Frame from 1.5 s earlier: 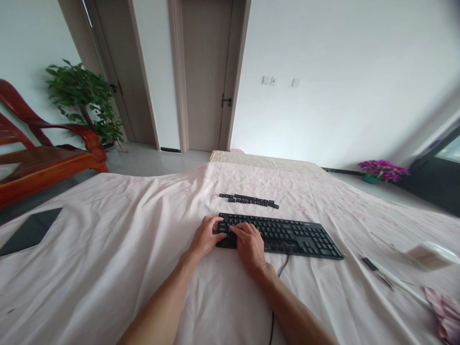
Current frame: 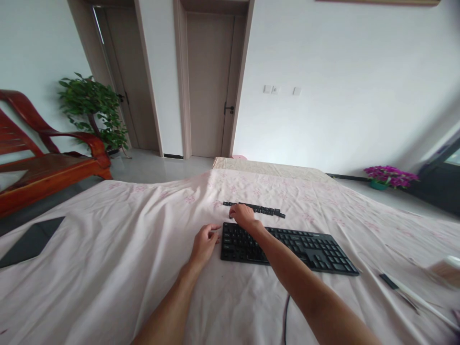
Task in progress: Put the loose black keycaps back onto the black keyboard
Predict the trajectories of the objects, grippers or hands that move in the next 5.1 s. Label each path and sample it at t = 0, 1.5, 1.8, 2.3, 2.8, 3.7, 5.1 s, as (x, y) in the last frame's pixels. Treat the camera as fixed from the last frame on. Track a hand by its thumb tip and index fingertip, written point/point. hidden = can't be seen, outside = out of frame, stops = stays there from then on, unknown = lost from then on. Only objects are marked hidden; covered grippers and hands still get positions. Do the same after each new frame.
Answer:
black keycap: (231, 217) (238, 249) (237, 249) (237, 247) (238, 247) hidden hidden
black keycap: hidden (238, 210) (238, 210) (238, 210) (238, 210) (236, 210) (235, 220)
right hand: (233, 214)/(232, 214) (240, 251)/(239, 252) (239, 250)/(240, 254) (242, 252)/(239, 254) (246, 255)/(240, 256) (239, 208)/(237, 210) (238, 218)/(235, 219)

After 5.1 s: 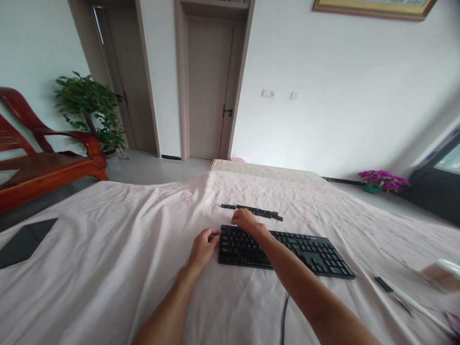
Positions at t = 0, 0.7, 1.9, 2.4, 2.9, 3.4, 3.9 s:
black keycap: (234, 222) (235, 221) (234, 222) (236, 221) (243, 249) stops
right hand: (236, 221)/(233, 222) (237, 220)/(233, 218) (237, 223)/(232, 219) (238, 223)/(235, 221) (245, 252)/(240, 247) (244, 255)/(241, 254) (246, 257)/(241, 253)

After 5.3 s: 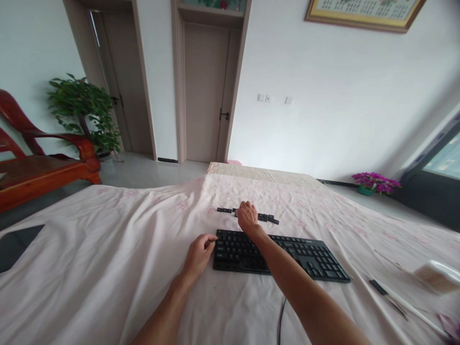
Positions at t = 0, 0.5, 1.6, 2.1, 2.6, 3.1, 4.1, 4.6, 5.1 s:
black keycap: (236, 215) (231, 224) (244, 257) (243, 257) (243, 256) (243, 256) hidden hidden hidden
black keycap: hidden hidden (240, 217) (240, 217) (240, 217) (240, 217) (238, 217) (233, 225) (232, 224)
right hand: (239, 213)/(238, 216) (233, 222)/(232, 222) (246, 260)/(242, 257) (245, 259)/(245, 265) (250, 264)/(244, 264) (252, 257)/(245, 261) (241, 216)/(239, 218) (237, 223)/(232, 222) (233, 225)/(230, 223)

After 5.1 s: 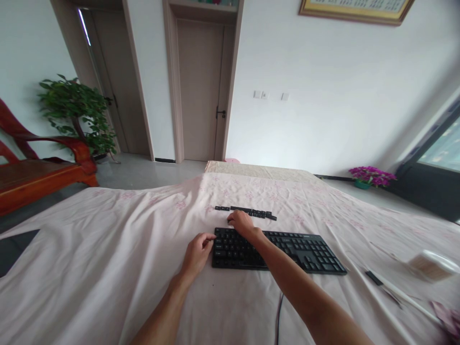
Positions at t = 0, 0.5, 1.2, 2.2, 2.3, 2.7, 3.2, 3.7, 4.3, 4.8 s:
black keycap: (230, 222) (245, 239) (245, 254) (246, 253) hidden hidden hidden hidden hidden hidden
black keycap: hidden (242, 215) (242, 215) (242, 215) (242, 215) (242, 215) (241, 214) (237, 220) (254, 247) (253, 256)
right hand: (231, 223)/(228, 221) (247, 240)/(243, 237) (249, 258)/(247, 261) (255, 253)/(244, 252) (256, 239)/(246, 237) (247, 214)/(244, 215) (243, 213)/(240, 214) (238, 220)/(236, 218) (255, 249)/(251, 246) (255, 257)/(251, 255)

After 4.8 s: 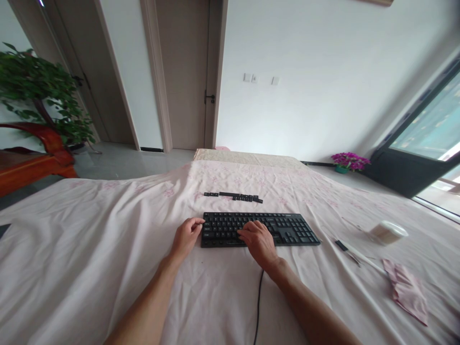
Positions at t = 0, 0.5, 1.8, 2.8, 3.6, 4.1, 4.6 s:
black keycap: (234, 198) (234, 198) (233, 198) (237, 208) (245, 233) stops
right hand: (240, 235)/(237, 234) (246, 240)/(238, 236) (236, 196)/(235, 199) (238, 209)/(236, 207) (247, 237)/(249, 241) stops

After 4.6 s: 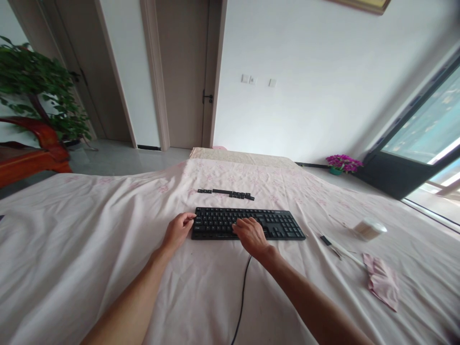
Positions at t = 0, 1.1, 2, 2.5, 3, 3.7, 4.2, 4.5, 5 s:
black keyboard: (247, 223) (242, 223) (240, 219) stops
black keycap: (231, 196) (231, 196) (231, 196) (230, 195) (227, 198) (227, 198) (228, 208) (232, 220) (230, 221)
left hand: (192, 221)/(195, 216) (200, 206)/(202, 202) unknown
right hand: (236, 230)/(236, 234) (280, 207)/(287, 203) (242, 196)/(240, 197) (232, 195)/(231, 196) (228, 198)/(228, 198) (229, 199)/(228, 199) (229, 208)/(227, 206) (233, 222)/(233, 224) (231, 224)/(233, 228)

